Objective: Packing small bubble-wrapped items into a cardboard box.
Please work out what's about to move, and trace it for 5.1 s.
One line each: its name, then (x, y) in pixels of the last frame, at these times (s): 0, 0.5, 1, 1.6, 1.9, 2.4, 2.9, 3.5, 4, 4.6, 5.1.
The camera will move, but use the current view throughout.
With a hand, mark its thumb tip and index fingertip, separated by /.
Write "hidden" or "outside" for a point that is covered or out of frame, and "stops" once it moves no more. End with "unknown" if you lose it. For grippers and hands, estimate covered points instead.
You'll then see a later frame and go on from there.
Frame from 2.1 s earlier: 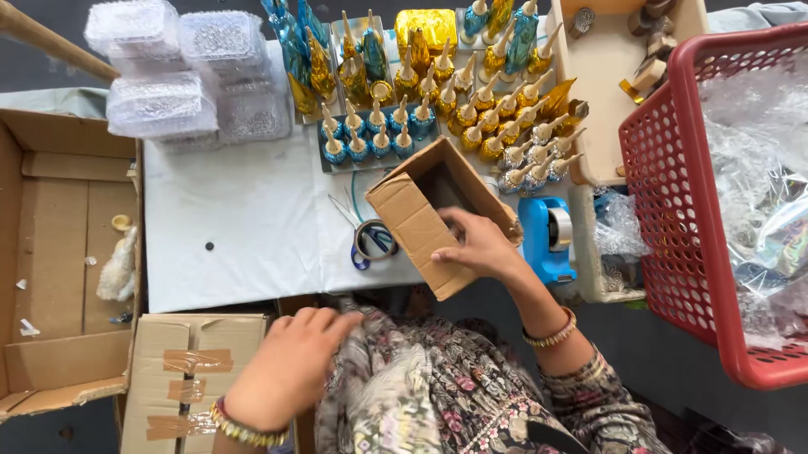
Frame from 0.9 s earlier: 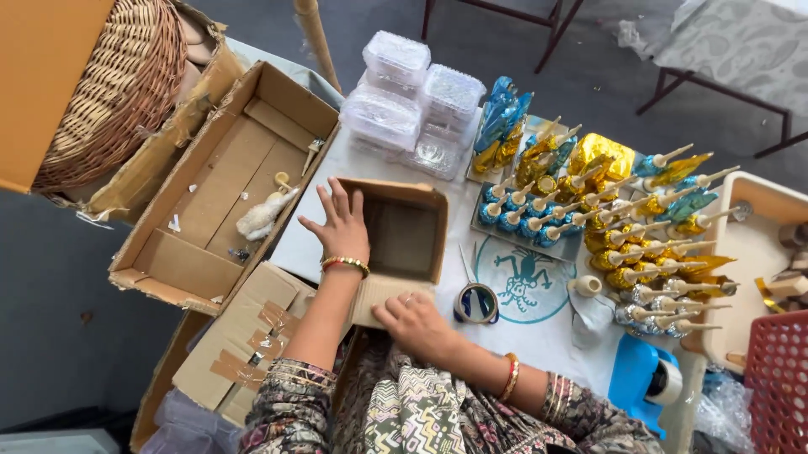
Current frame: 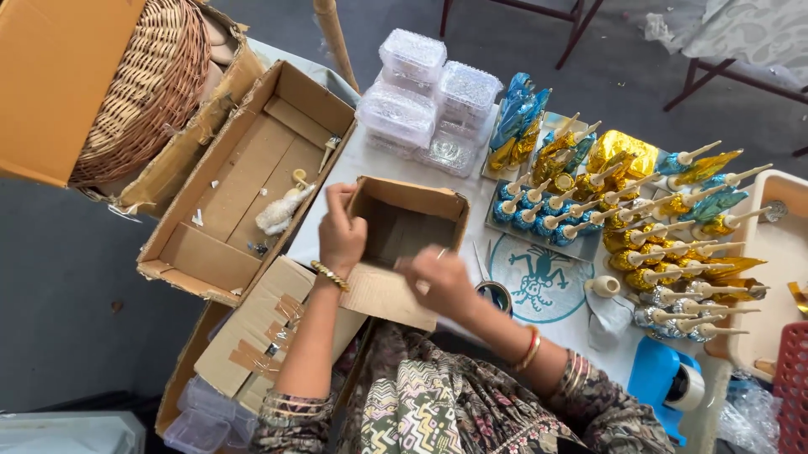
small open cardboard box: (404, 246) (417, 256) (409, 249) (379, 251) (363, 245) (392, 255) (405, 257) (401, 231) (394, 229) (395, 222) (395, 230)
bubble-wrapped plastic container: (467, 90) (467, 90) (467, 90) (467, 90) (467, 90) (467, 90) (467, 90) (460, 91) (414, 150) (393, 250) (377, 229)
left hand: (353, 216)/(349, 189) (340, 230)/(324, 203) (387, 217)/(387, 201) (400, 258)/(390, 226) (406, 245)/(392, 236) (396, 221)/(413, 183) (363, 212)/(388, 182) (343, 213)/(355, 173) (348, 193)/(352, 169) (353, 177)/(355, 167) (352, 184)/(353, 172)
right hand: (403, 275)/(409, 278) (410, 213)/(379, 190) (431, 187)/(418, 163) (408, 237)/(419, 212) (408, 266)/(424, 209) (443, 221)/(437, 203) (444, 158)/(440, 132) (467, 121)/(468, 62) (447, 169)/(403, 115) (387, 240)/(381, 240) (408, 227)/(404, 226)

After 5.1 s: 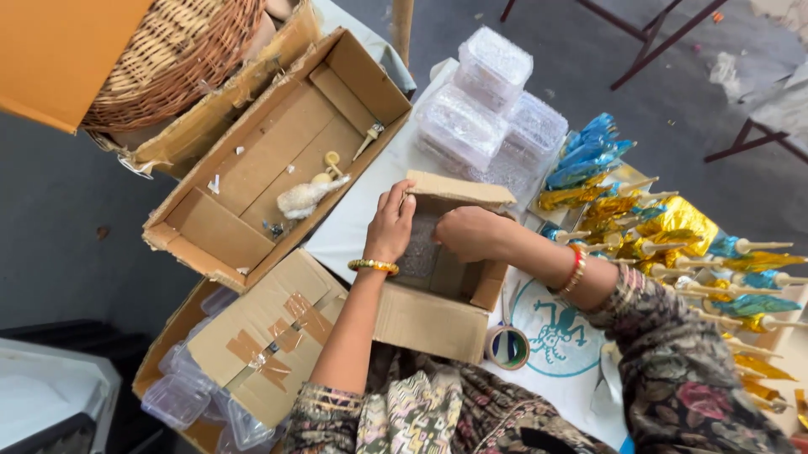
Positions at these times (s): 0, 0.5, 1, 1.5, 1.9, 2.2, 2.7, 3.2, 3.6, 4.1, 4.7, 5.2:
bubble-wrapped plastic container: (535, 126) (535, 126) (535, 126) (535, 126) (528, 113) (542, 104) (467, 261) (444, 267) (448, 268) (453, 262) stops
bubble-wrapped plastic container: (494, 63) (494, 63) (494, 63) (494, 63) (494, 63) (494, 63) (494, 63) (494, 63) (494, 63) (494, 63) (475, 65) (511, 76)
right hand: (453, 252)/(448, 249) (447, 280)/(424, 275) (523, 112)/(528, 71) (534, 127)/(545, 90) (511, 148)/(542, 96) (531, 133)/(572, 86) (509, 277)/(448, 217) (453, 268)/(433, 271) (459, 277)/(453, 271) (482, 198)/(457, 185) (472, 95)/(488, 22) (523, 129)/(504, 35)

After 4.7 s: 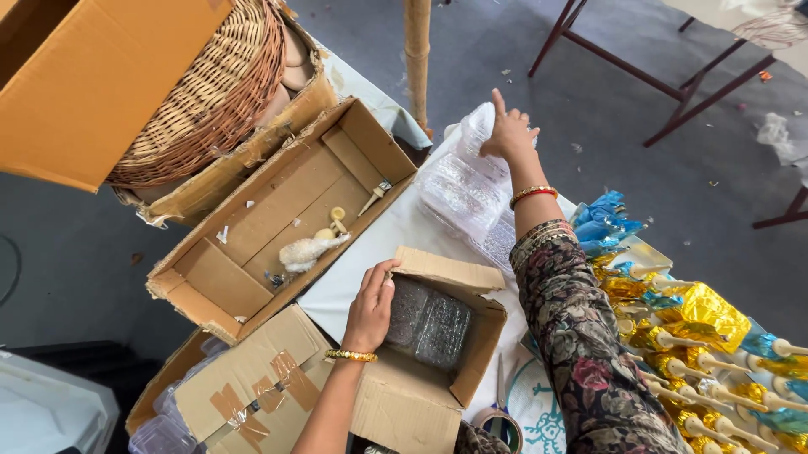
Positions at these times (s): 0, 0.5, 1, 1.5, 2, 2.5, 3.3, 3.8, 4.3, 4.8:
bubble-wrapped plastic container: (480, 131) (493, 172) (416, 310) (422, 307) (407, 302) stops
bubble-wrapped plastic container: hidden hidden (475, 163) (475, 163) (482, 140) (470, 136) (438, 327) (450, 311) (451, 315) (447, 317)
left hand: (390, 282)/(396, 263) (385, 268)/(394, 252) (394, 273)/(401, 256) (393, 275)/(401, 256) (388, 275)/(396, 257) (383, 276)/(389, 256) (392, 259)/(402, 244) stops
right hand: (475, 161)/(494, 92) (505, 224)/(483, 137) (411, 323)/(392, 323) (438, 345)/(417, 329) (484, 160)/(492, 115) (472, 164)/(482, 104) (451, 334)/(403, 326) (456, 340)/(422, 324) (461, 359)/(427, 337) (431, 337)/(402, 315)

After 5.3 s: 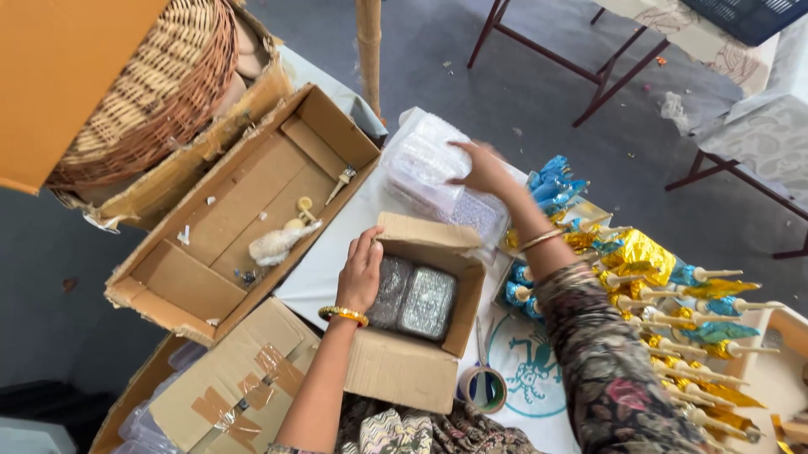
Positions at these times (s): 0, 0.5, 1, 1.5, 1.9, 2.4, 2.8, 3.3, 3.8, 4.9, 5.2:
small open cardboard box: (415, 305) (412, 291) (412, 284) (411, 283) (415, 289) (420, 291) (426, 291) (419, 291) (415, 285) stops
bubble-wrapped plastic container: (429, 154) (397, 169) (357, 216) (367, 206) stops
bubble-wrapped plastic container: (436, 130) (436, 130) (436, 130) (420, 120) (456, 89) (394, 283) (395, 282) (391, 269) stops
bubble-wrapped plastic container: hidden hidden (423, 164) (423, 164) (423, 164) (423, 164) (423, 164) (423, 164) (416, 152) (432, 285) (433, 285)
left hand: (376, 244)/(380, 228) (373, 240)/(376, 226) (372, 238)/(374, 224) (370, 238)/(373, 225) (369, 244)/(374, 220) (379, 241)/(389, 219) (381, 241)/(390, 219) (379, 239)/(386, 216) (374, 236)/(381, 213) stops
right hand: (449, 183)/(450, 139) (415, 202)/(399, 143) (373, 217)/(348, 200) (427, 157)/(434, 105) (463, 139)/(453, 69) (415, 284)/(377, 286) (399, 284)/(382, 282) (414, 163)/(412, 125) (423, 177)/(419, 119) (432, 285)/(403, 290) (437, 276)/(414, 272)

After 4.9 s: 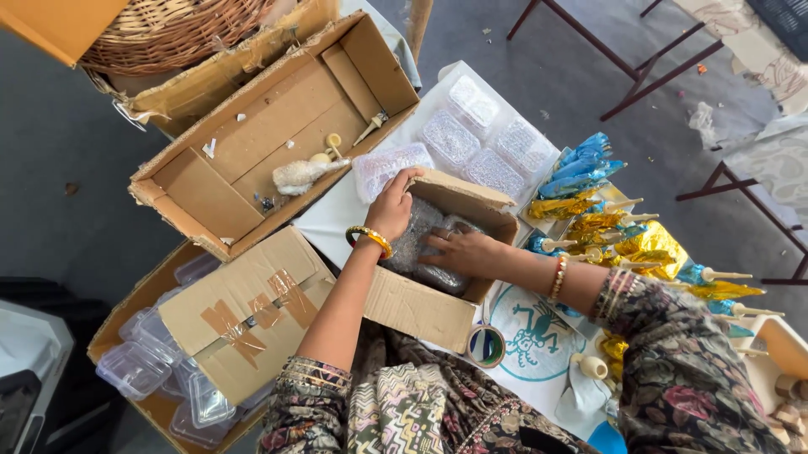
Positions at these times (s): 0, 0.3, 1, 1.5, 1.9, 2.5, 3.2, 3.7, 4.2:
bubble-wrapped plastic container: (492, 174) (492, 174) (492, 174) (492, 174) (492, 174) (506, 146) (432, 230) (424, 235) (419, 224)
left hand: (406, 192)/(418, 169) (407, 193)/(419, 170) (410, 187)/(419, 166) (406, 187)/(414, 165) (407, 189)/(413, 167) (408, 185)/(415, 165) (419, 186)/(429, 168) stops
right hand: (449, 256)/(419, 255) (454, 250)/(431, 242) (522, 132)/(530, 105) (507, 170)/(514, 114) (507, 166)/(504, 126) (505, 181)/(528, 121) (443, 244)/(405, 240) (429, 246)/(403, 244) (460, 162)/(448, 147)

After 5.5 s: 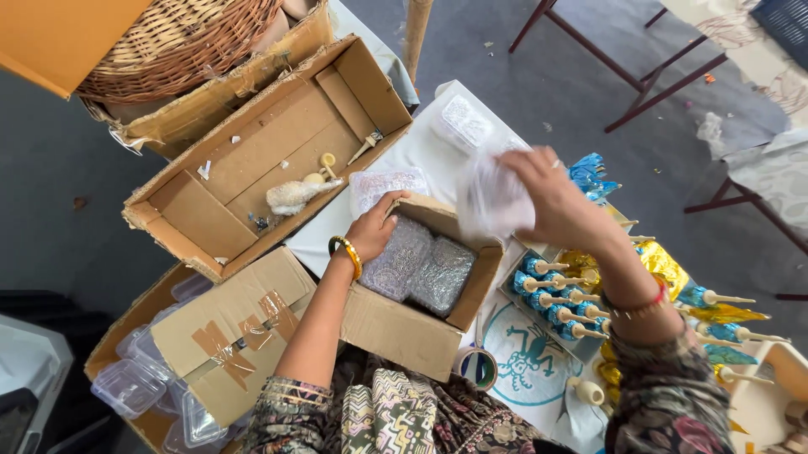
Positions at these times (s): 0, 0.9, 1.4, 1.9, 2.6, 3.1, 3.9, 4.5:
small open cardboard box: (420, 277) (430, 270) (430, 270) (430, 253) (426, 249) (423, 251) (427, 256) (437, 253)
bubble-wrapped plastic container: (398, 257) (398, 236) (400, 255) (398, 238) (398, 238) (398, 238) hidden hidden
bubble-wrapped plastic container: (492, 199) (441, 278) (446, 285) (455, 265) stops
bubble-wrapped plastic container: (465, 122) (465, 122) (465, 122) (465, 122) (469, 66) (441, 249) (413, 241) (419, 230)
left hand: (397, 218)/(405, 192) (423, 238)/(426, 233) (410, 247)/(412, 238) (423, 301)/(414, 266) (420, 318)/(409, 283) (410, 312)/(389, 293) (413, 305)/(408, 281) (431, 269)/(450, 247)
right hand: (512, 231)/(492, 159) (453, 276)/(420, 268) (448, 288)/(425, 281) (477, 113)/(483, 83) (474, 108)/(489, 46) (453, 255)/(403, 237) (468, 206)/(446, 177) (504, 176)/(524, 118)

